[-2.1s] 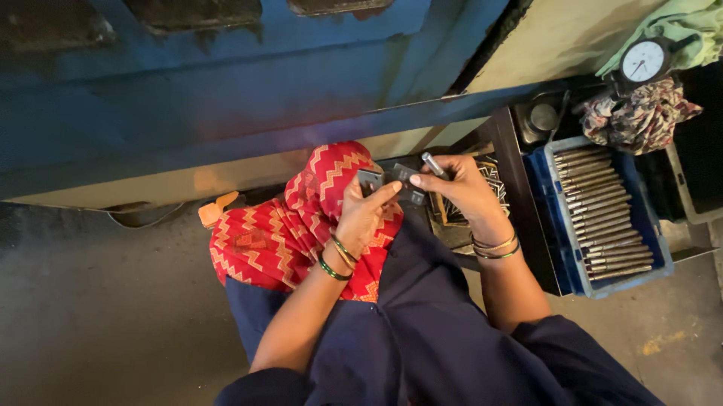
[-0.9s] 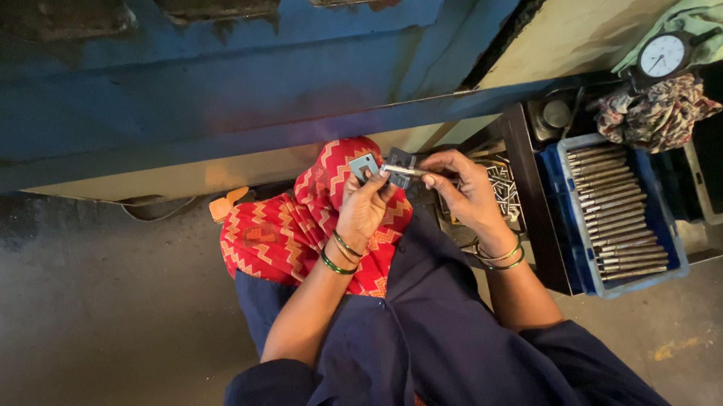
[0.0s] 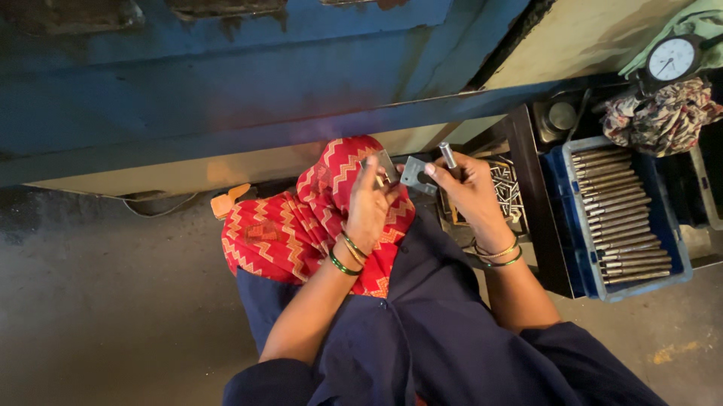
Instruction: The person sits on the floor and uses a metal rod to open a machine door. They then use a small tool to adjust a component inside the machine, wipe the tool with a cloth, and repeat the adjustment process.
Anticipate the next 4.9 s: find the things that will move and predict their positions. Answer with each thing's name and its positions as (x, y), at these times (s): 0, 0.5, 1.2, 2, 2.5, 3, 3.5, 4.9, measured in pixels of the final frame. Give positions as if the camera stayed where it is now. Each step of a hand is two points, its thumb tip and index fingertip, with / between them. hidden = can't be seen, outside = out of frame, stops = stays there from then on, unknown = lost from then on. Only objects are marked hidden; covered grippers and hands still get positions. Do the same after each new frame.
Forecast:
steel rod: (451, 160) (417, 174) (452, 150) (412, 172) (405, 174) (407, 173) (444, 154) (401, 186)
grey metal snap gauge: (385, 168) (395, 168) (429, 166) (392, 164) (392, 169) (396, 170) (400, 169) (400, 220)
grey metal snap gauge: (419, 176) (398, 197) (398, 201) (391, 190) (390, 193) (393, 194) (393, 189) (409, 226)
left hand: (371, 162)/(381, 166) (384, 170)/(400, 170) (390, 167)/(408, 177) (372, 165)/(393, 166) (376, 172)/(390, 169) (380, 176)/(391, 170) (380, 168)/(393, 168) (392, 171)/(411, 190)
right hand: (429, 170)/(430, 177) (404, 185)/(409, 180) (436, 168)/(439, 170) (425, 180)/(426, 164) (417, 182)/(421, 169) (415, 181)/(419, 169) (426, 173)/(433, 156) (406, 218)/(405, 196)

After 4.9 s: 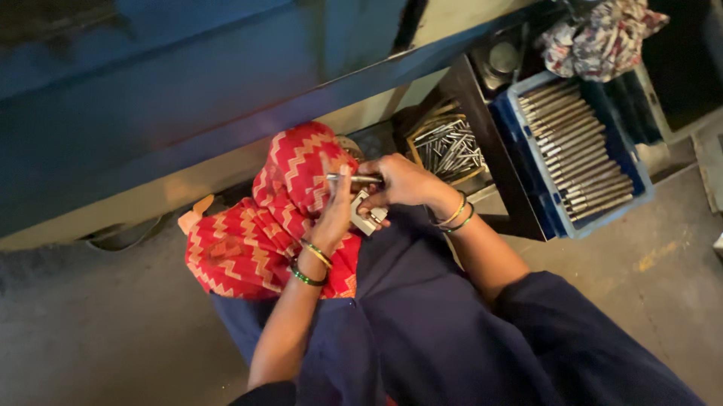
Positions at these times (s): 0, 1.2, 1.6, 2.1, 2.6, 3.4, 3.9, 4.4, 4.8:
steel rod: (355, 178) (599, 133) (596, 159) outside (657, 83) hidden hidden hidden hidden
grey metal snap gauge: (365, 212) (570, 165) (576, 167) (580, 159) stops
grey metal snap gauge: (374, 215) (574, 172) (579, 175) (585, 167) stops
floral patterned rag: (602, 39) (602, 39) (602, 39) (602, 39) (602, 39) (602, 39) (602, 39) (590, 43) outside
left hand: (344, 165)/(372, 177) (367, 182)/(371, 169) (359, 177)/(363, 166) (344, 179)/(353, 170) (339, 177)/(349, 168) (341, 176)/(351, 167) (348, 171)/(358, 163) (348, 169)/(359, 161) (346, 168)/(358, 154)
right hand: (368, 209)/(362, 187) (577, 156)/(595, 147) (584, 171)/(596, 167) outside/(721, 82) (634, 91)/(665, 82) (602, 121)/(613, 117) (636, 66)/(652, 66) (614, 42)/(628, 23) outside

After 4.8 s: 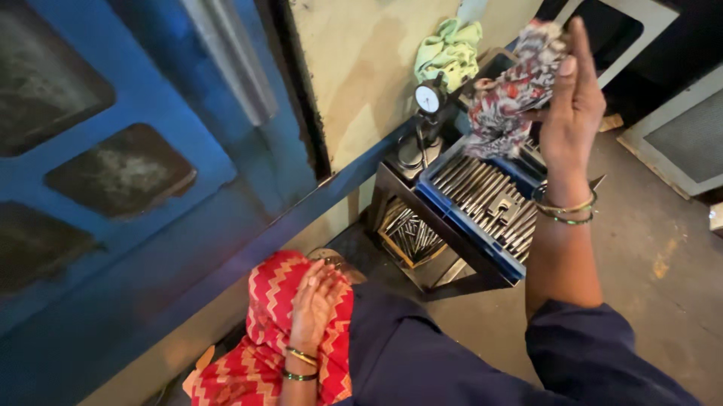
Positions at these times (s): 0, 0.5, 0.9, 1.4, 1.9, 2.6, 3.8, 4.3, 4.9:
floral patterned rag: (512, 92) (275, 302) (287, 276) (292, 265) (288, 266) (289, 272) (279, 267) (271, 262) (286, 263)
left hand: (312, 279)/(320, 262) (250, 338)/(284, 266) (273, 281)/(270, 260) (280, 259)/(290, 248) (297, 271)/(284, 262) (309, 289)/(300, 280) (284, 258)/(281, 262) unknown
right hand: (569, 62)/(581, 20) (355, 256)/(317, 207) (267, 269)/(266, 271) (265, 268)/(268, 262) (258, 276)/(252, 262) (254, 276)/(251, 268) (255, 275)/(253, 266) (254, 273)/(250, 261) (260, 270)/(258, 259)

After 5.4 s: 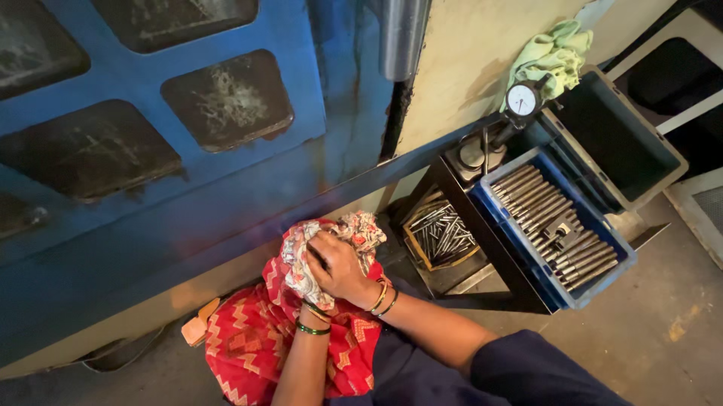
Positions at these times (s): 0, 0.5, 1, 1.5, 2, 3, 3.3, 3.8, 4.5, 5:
left hand: (324, 254)/(322, 248) (324, 253)/(321, 249) (324, 253)/(320, 249) (325, 253)/(321, 248) (325, 254)/(320, 249) (325, 253)/(320, 248) (326, 253)/(320, 248) (323, 252)/(319, 248) (331, 242)/(335, 240) (332, 243)/(337, 241)

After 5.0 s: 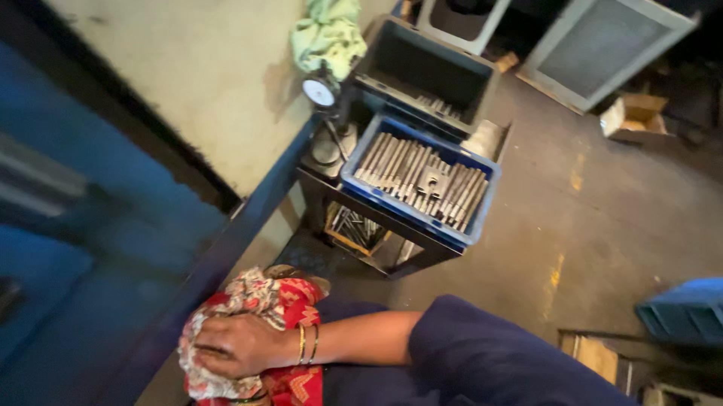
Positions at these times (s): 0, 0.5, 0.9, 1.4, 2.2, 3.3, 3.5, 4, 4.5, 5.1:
floral patterned rag: (232, 325) (237, 318) (235, 310) (239, 321) (242, 325) stops
left hand: (253, 298)/(260, 291) (245, 301)/(253, 292) (241, 301)/(251, 291) (228, 304)/(240, 290) (227, 314)/(239, 299) (241, 314)/(235, 298) (241, 311)/(238, 295) (239, 314)/(241, 296) stops
right hand: (202, 363)/(194, 345) (203, 349)/(199, 335) (199, 341)/(195, 333) (202, 354)/(202, 345) (205, 364)/(199, 355) (210, 357)/(211, 350) (211, 353)/(215, 346) stops

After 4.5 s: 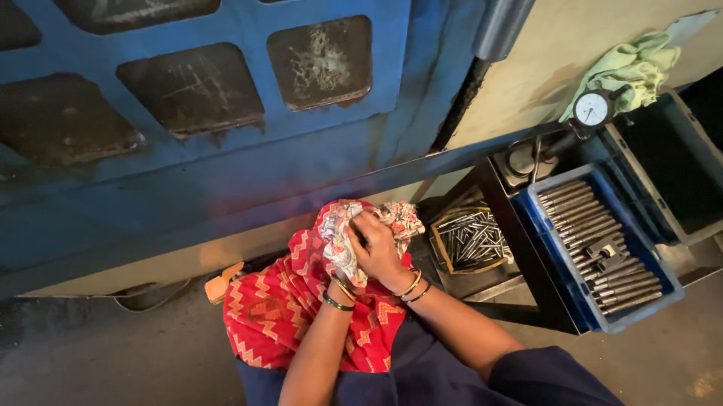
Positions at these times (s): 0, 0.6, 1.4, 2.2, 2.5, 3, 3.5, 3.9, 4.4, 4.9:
left hand: (351, 227)/(357, 217) (349, 226)/(359, 217) (348, 226)/(359, 218) (346, 225)/(359, 219) (345, 225)/(359, 219) (344, 225)/(359, 219) (342, 223)/(358, 219) (341, 223)/(359, 217) (341, 222)/(357, 214) (332, 218)/(358, 195)
right hand: (348, 229)/(351, 225) (348, 230)/(351, 227) (346, 229)/(350, 225) (345, 230)/(350, 229) (345, 230)/(350, 228) (345, 231)/(350, 229) (345, 230)/(350, 228) (345, 229)/(350, 227) (344, 229)/(349, 225) (338, 252)/(342, 219)

